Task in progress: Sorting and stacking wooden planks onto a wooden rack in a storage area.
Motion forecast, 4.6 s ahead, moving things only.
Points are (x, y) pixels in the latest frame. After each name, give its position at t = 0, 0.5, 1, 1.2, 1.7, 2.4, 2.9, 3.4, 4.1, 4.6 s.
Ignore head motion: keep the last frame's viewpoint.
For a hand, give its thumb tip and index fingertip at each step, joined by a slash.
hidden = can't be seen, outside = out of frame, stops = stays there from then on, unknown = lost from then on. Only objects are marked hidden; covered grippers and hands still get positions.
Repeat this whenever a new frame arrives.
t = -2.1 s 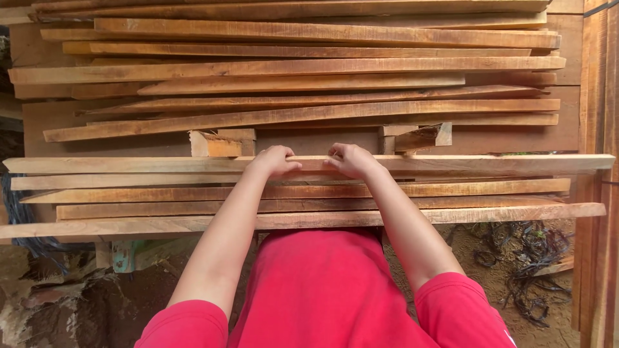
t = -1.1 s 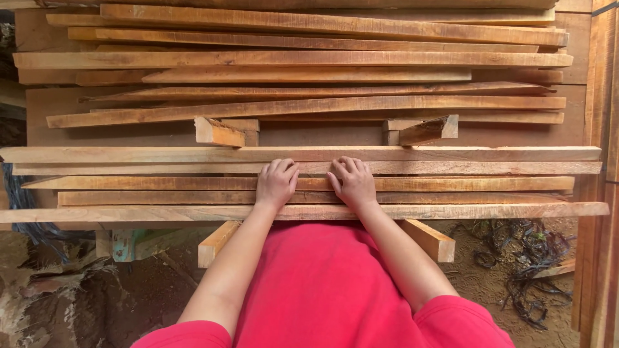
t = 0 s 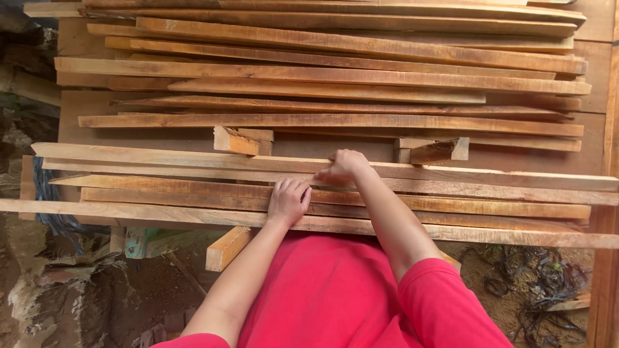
pale wooden plank with wavy grain: (317, 167) (303, 167) (301, 168) (317, 176) stops
pale rough-sawn wooden plank: (325, 181) (332, 184) (335, 185) (336, 185) (339, 183) (328, 199) (322, 206) (327, 207) stops
left hand: (310, 189)/(308, 187) (315, 191)/(308, 175) (315, 193)/(307, 177) (315, 194)/(305, 174) (313, 186)/(306, 171) (314, 204)/(308, 189) (307, 216)/(306, 199) (310, 213)/(310, 197) (316, 220)/(309, 198) (307, 230)/(312, 216)
right hand: (318, 175)/(331, 169) (312, 174)/(332, 178) (326, 179)/(332, 164) (326, 190)/(332, 176) (330, 191)/(336, 183) (333, 210)/(336, 194) (337, 220)/(338, 203) (332, 217)/(335, 198) (331, 216)/(333, 203) (347, 233)/(343, 219)

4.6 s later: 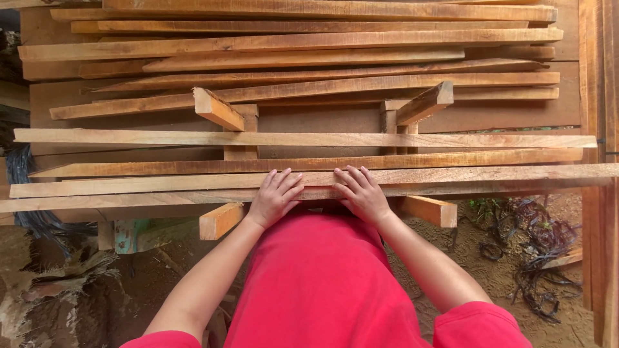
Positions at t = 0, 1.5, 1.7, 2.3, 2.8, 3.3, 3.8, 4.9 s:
pale rough-sawn wooden plank: (317, 179) (320, 179) (315, 186) (320, 194) stops
left hand: (300, 201)/(304, 185) (297, 191)/(297, 172) (300, 200)/(301, 182) (294, 207)/(296, 186) (293, 206)/(293, 190) (312, 173)/(302, 159) (314, 170)/(297, 165) (299, 155)/(296, 138)
right hand: (340, 200)/(335, 183) (331, 188)/(332, 169) (339, 197)/(342, 180) (336, 204)/(332, 184) (340, 205)/(336, 187) (328, 161)/(338, 159) (323, 167)/(337, 163) (335, 151)/(340, 135)

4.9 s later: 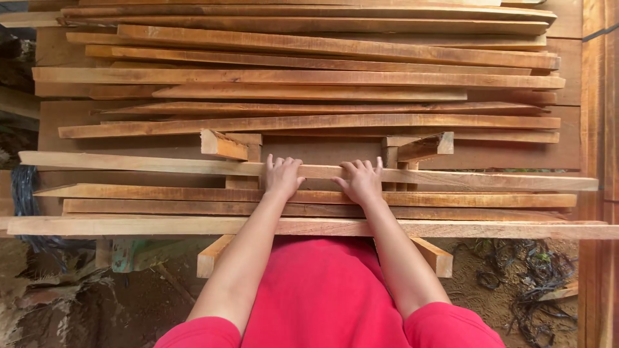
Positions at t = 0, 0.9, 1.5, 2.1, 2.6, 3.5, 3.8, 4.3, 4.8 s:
pale wooden plank with wavy grain: (309, 171) (307, 206) stops
pale rough-sawn wooden plank: (317, 226) (314, 222) (309, 223) (310, 191) (318, 189) (311, 192) stops
left hand: (301, 181)/(299, 164) (297, 208)/(295, 200) (291, 233)/(291, 198) (293, 200)/(297, 182) (289, 198)/(289, 182) (291, 193)/(281, 185) (294, 195)/(281, 181) (295, 196)/(281, 182) (298, 199)/(284, 183)
right hand: (337, 180)/(342, 165) (335, 211)/(339, 201) (329, 229)/(335, 193) (338, 203)/(337, 186) (328, 198)/(329, 182) (329, 195)/(337, 185) (325, 197)/(335, 184) stops

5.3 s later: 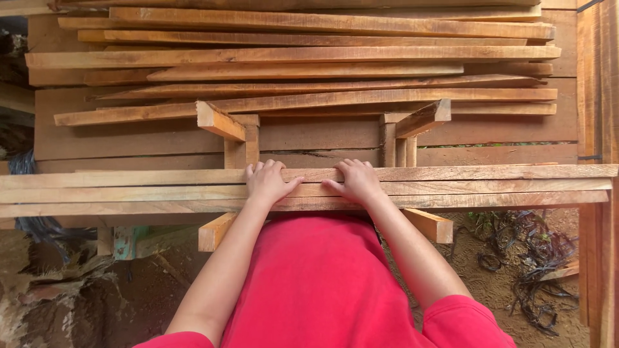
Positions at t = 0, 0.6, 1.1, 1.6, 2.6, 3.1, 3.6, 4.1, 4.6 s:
pale rough-sawn wooden plank: (309, 175) (310, 176) (316, 175) (317, 173) (313, 176) (311, 175) (307, 175) (326, 168) (333, 164)
left hand: (300, 179)/(284, 169) (318, 162)/(294, 174) (320, 164)/(298, 171) (314, 175)/(309, 169) (312, 183)/(303, 168) (312, 182)/(302, 168) (301, 172)/(294, 171) (375, 171)/(366, 153) (403, 179)/(385, 157)
right hand: (327, 181)/(336, 169) (328, 184)/(334, 173) (327, 181)/(334, 169) (325, 178)/(335, 168) (322, 181)/(328, 166) (322, 178)/(328, 167) (325, 182)/(332, 160) (449, 175)/(461, 153) (445, 195)/(456, 157)

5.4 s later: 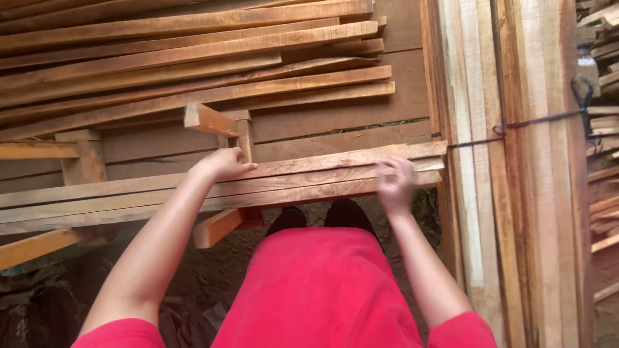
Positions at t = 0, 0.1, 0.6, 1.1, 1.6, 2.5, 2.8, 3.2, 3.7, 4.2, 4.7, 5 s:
pale rough-sawn wooden plank: (158, 184) (162, 180) (181, 177) (179, 185) (184, 184) (176, 185) (179, 187) (173, 185) stops
long pale wooden plank: (153, 213) (153, 213) (190, 203) (171, 213) (178, 213) (160, 214) (165, 217) (157, 214) (150, 215) (152, 213) (151, 214) (158, 211)
left hand: (255, 168)/(241, 161) (267, 162)/(253, 155) (340, 200)/(343, 150) (355, 179)/(343, 157) (354, 174)/(340, 159) (353, 175)/(339, 159) (352, 177)/(338, 161) (352, 183)/(341, 157) (353, 182)/(340, 157) (361, 192)/(347, 152) (360, 192)/(344, 156) (359, 191)/(342, 156)
right hand: (377, 167)/(381, 162) (417, 170)/(420, 172) (427, 182)/(444, 177) (416, 173)/(410, 180) (410, 176)/(409, 184) (395, 180)/(396, 179) (389, 183)/(391, 189) (390, 187)/(397, 179) (382, 213)/(383, 201) (380, 200)/(368, 198) (379, 206)/(376, 203) (388, 206)/(385, 197)

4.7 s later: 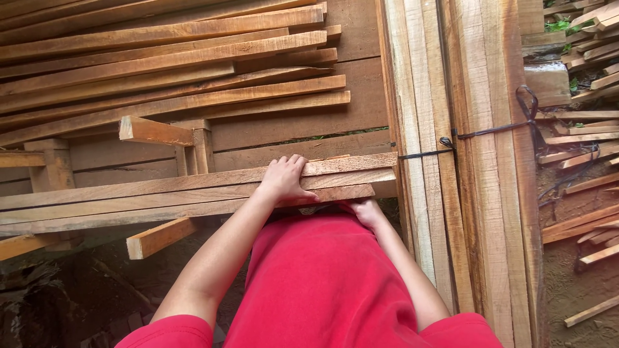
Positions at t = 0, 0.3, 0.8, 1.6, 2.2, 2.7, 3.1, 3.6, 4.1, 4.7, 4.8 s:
long pale wooden plank: (111, 217) (116, 214) (121, 216) (125, 212) (118, 214) (114, 213) stops
left hand: (318, 198)/(306, 162) (317, 198)/(304, 161) (316, 200)/(307, 159) (319, 194)/(309, 158) (320, 192)/(311, 159) (319, 191)/(310, 159) (319, 191)/(310, 159) (318, 183)/(308, 159) (316, 177)/(307, 163) stops
right hand: (350, 212)/(347, 209) (358, 212)/(357, 204) (360, 207)/(363, 194) (388, 188)/(397, 177) (377, 182)/(370, 185) (360, 173)/(373, 183) (363, 176)/(370, 183) (362, 176)/(369, 184) (395, 166)/(393, 161) (373, 175)/(368, 177) (373, 175)/(368, 175)

